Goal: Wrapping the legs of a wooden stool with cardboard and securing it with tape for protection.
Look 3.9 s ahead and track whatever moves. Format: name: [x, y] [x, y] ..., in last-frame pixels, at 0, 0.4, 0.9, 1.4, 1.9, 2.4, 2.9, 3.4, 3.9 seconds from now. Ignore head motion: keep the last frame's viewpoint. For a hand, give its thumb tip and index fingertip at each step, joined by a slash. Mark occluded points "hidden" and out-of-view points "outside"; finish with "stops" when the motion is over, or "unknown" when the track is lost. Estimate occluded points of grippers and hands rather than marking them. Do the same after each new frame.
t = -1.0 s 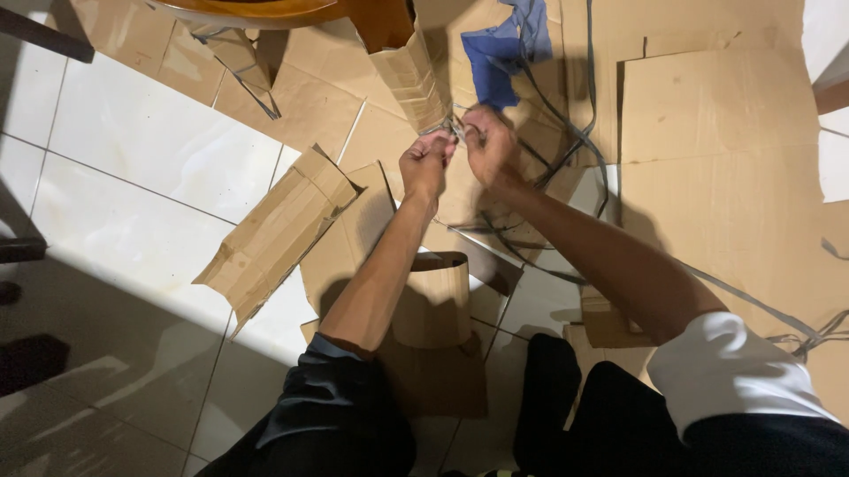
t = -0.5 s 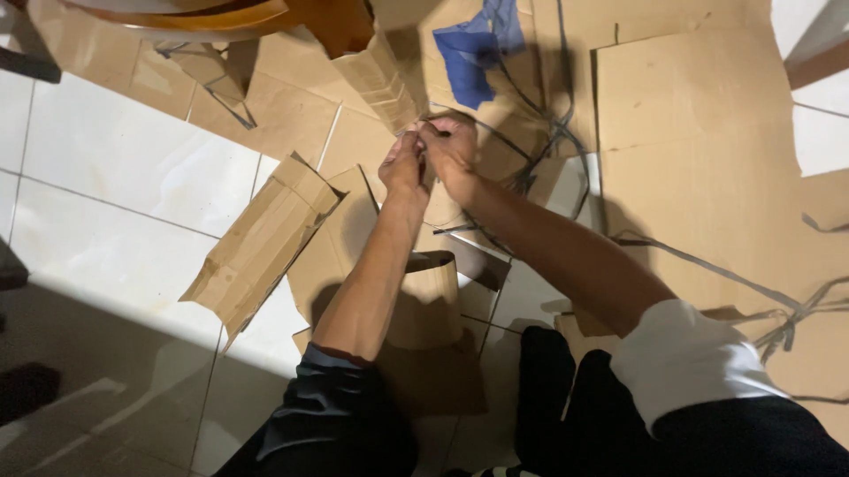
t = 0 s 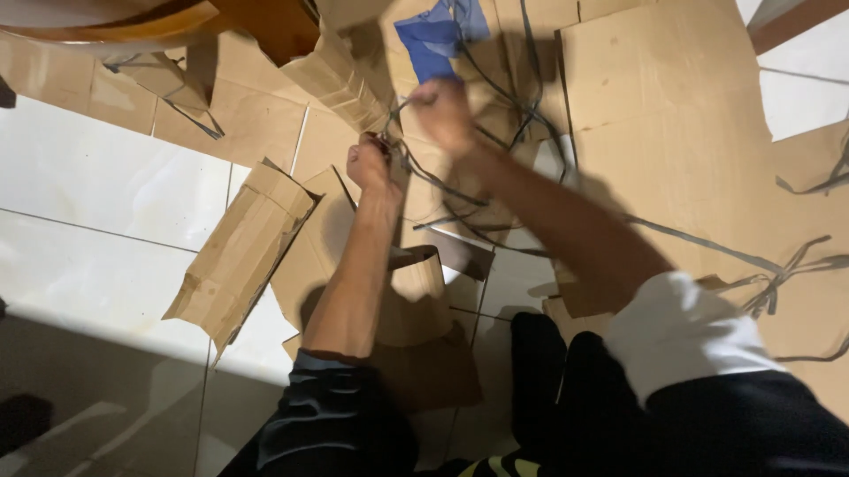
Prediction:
short gray plastic string: [395, 114] [403, 93] [388, 98] [390, 63] [376, 60] [340, 46] [345, 71] [290, 85] [284, 80]
left hand: [378, 139]/[375, 144] [361, 159]/[365, 169] [335, 172]/[338, 174] [320, 105]/[330, 90] [277, 125]/[294, 112] [312, 76]/[284, 44] [302, 82]/[286, 42] [292, 84]/[283, 46] [295, 82]/[282, 87]
right hand: [415, 89]/[414, 94] [469, 107]/[470, 110] [483, 72]/[477, 83] [421, 79]/[417, 83] [404, 38]/[403, 61] [343, 7]/[330, 17] [361, 54]/[342, 51] [290, 96]/[294, 58] [304, 92]/[296, 42]

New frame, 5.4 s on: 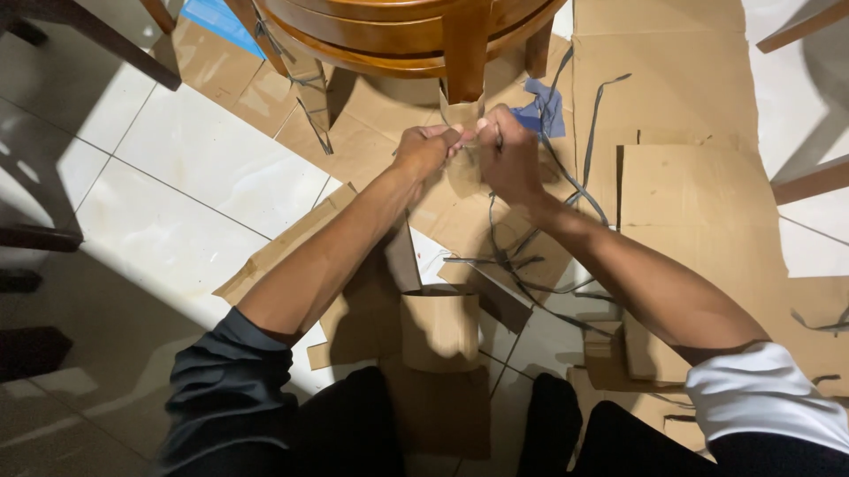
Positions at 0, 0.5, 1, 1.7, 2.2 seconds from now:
left hand: [462, 131]/[468, 139] [473, 128]/[478, 135] [482, 135]/[482, 132] [483, 132]/[480, 131] [476, 125]/[478, 129]
right hand: [485, 123]/[482, 133] [476, 148]/[466, 157] [482, 152]/[476, 152] [490, 129]/[486, 134] [486, 124]/[484, 131]

